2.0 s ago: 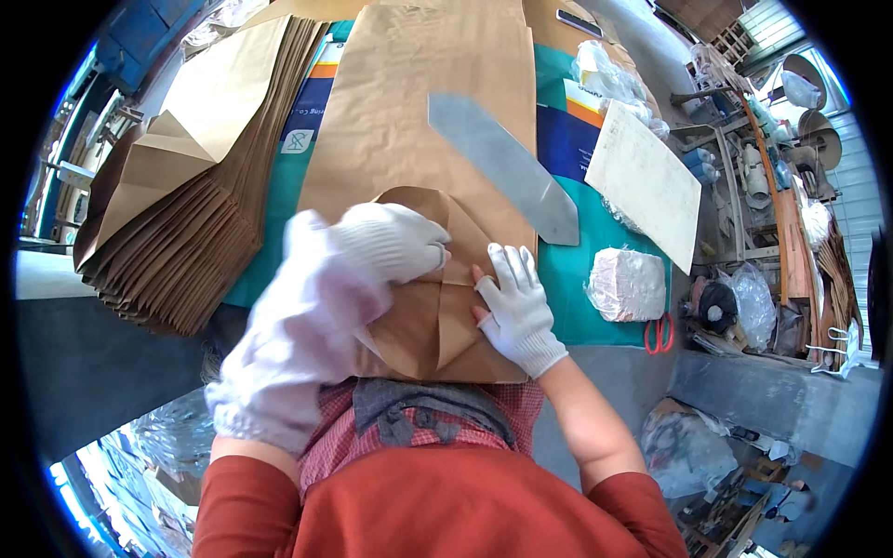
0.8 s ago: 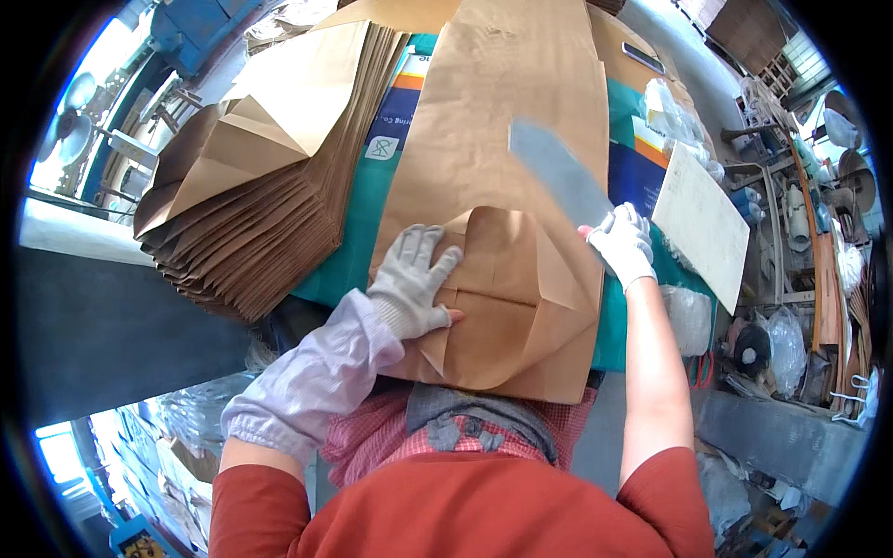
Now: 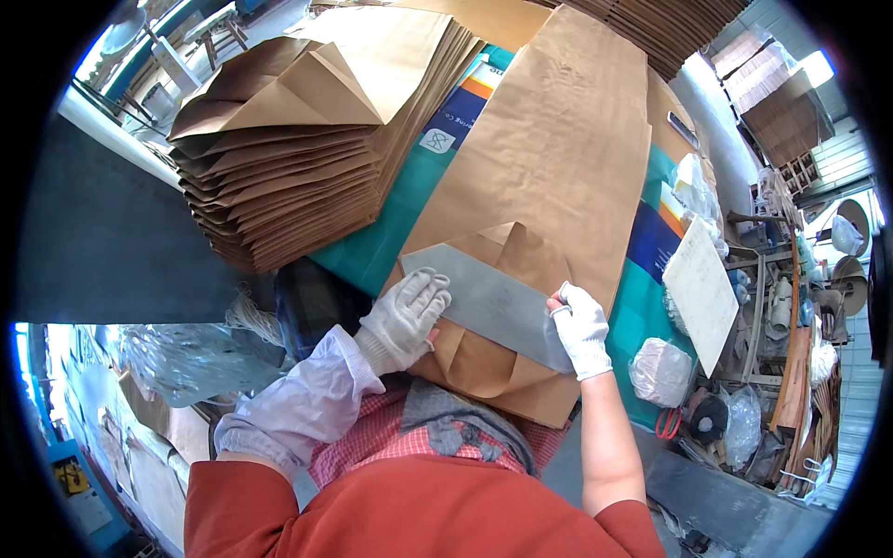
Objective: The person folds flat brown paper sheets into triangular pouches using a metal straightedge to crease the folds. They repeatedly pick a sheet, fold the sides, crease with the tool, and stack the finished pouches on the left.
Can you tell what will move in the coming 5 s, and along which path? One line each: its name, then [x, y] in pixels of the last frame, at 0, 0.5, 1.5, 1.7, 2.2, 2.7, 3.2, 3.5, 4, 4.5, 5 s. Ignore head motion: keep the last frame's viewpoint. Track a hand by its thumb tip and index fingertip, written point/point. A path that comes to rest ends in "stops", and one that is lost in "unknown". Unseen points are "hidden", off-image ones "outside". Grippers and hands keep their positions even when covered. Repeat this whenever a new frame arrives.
gray metal straightedge: [491, 304] [492, 303] [487, 299] [488, 293] [520, 268] [548, 246] [571, 227] [614, 244] stops
brown paper bag sheet: [537, 202] [547, 202] [536, 198] [534, 201] [535, 159] [547, 177] [536, 182] [501, 184] [296, 72] [324, 66] [324, 66]
brown paper bag sheet: hidden hidden hidden hidden hidden hidden hidden hidden [522, 180] [510, 200] [529, 222]
left hand: [428, 335]/[443, 296] [427, 330]/[444, 294] [427, 316]/[430, 304] [435, 313]/[423, 298] [453, 285]/[454, 254] [479, 324]/[498, 282] [415, 261]/[410, 231] [380, 194]/[391, 193] [185, 120]/[185, 120] [141, 180]/[141, 146] [398, 267]/[410, 237]
right hand: [550, 301]/[556, 302] [555, 301]/[559, 298] [530, 364]/[541, 356] [526, 354]/[544, 342] [517, 308]/[538, 298] [515, 328]/[538, 291] [588, 273]/[609, 262] [548, 319]/[557, 309] [350, 136]/[346, 121] [491, 325]/[511, 291] [590, 332]/[590, 337]

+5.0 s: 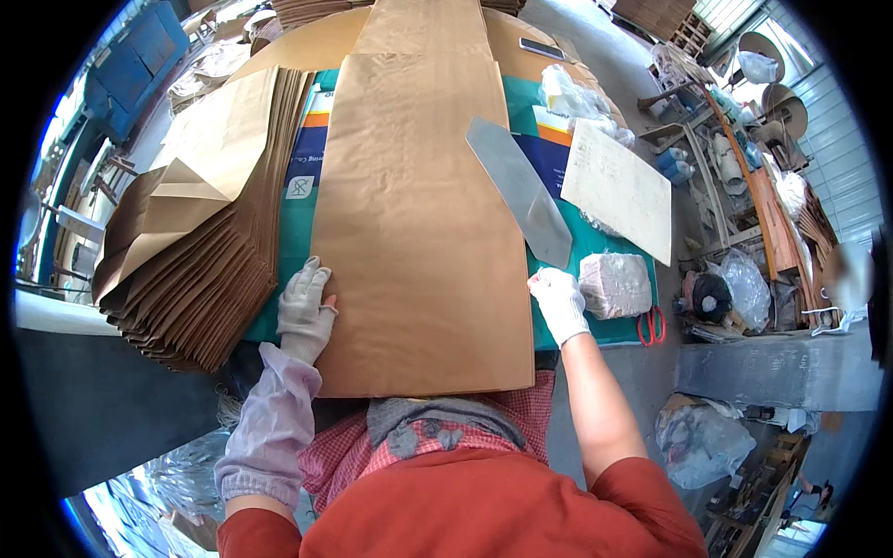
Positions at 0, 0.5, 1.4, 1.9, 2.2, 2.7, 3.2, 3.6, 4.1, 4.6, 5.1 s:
brown paper bag sheet: [419, 209] [415, 206] [408, 187] [414, 173] [411, 177] [411, 172] [407, 170] [404, 173] [409, 186] [425, 197] [418, 200]
left hand: [330, 302]/[326, 271] [299, 322]/[320, 290] [324, 279]/[320, 285] [385, 296]/[397, 250] [364, 315]/[356, 254] [387, 254]/[372, 220] [373, 305]/[371, 243] [373, 293]/[369, 242] [376, 258]/[384, 253] [459, 353]/[477, 324] [430, 279]/[427, 237]
right hand: [529, 281]/[534, 285] [521, 316]/[519, 311] [526, 281]/[538, 261] [421, 293]/[421, 241] [469, 296]/[478, 246] [502, 302]/[509, 269] [437, 300]/[438, 243] [441, 311]/[439, 262] [503, 363]/[507, 311] [561, 281]/[514, 264] [474, 318]/[483, 270]

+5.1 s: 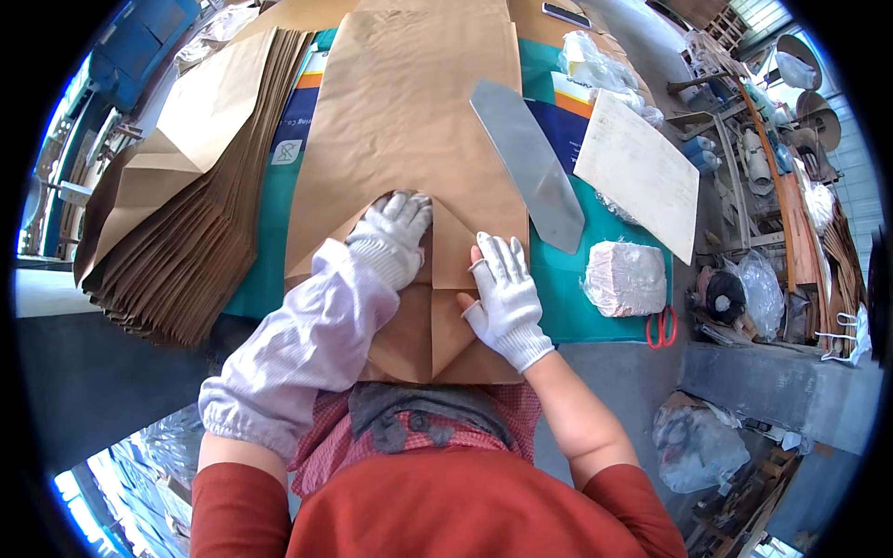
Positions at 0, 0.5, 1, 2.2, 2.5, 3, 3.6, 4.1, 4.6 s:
gray metal straightedge: [529, 163] [529, 163] [529, 163] [404, 282] [392, 280] [383, 280] [380, 287] [383, 272] [387, 247]
brown paper bag sheet: [410, 167] [412, 162] [396, 158] [392, 156] [389, 159] [393, 163] [390, 171] [389, 138] [385, 117]
left hand: [422, 253]/[422, 207] [300, 232]/[335, 191] [351, 305]/[337, 248] [336, 327]/[307, 279] [345, 331]/[340, 293] [316, 333]/[318, 296] [317, 343]/[322, 305] [335, 304]/[341, 292] [352, 268]/[329, 216]
right hand: [466, 299]/[479, 248] [460, 303]/[471, 253] [427, 268]/[441, 216] [460, 256]/[469, 254] [450, 252]/[458, 245] [384, 320]/[380, 264] [386, 316]/[382, 272] [452, 316]/[452, 298] [424, 268]/[467, 222]

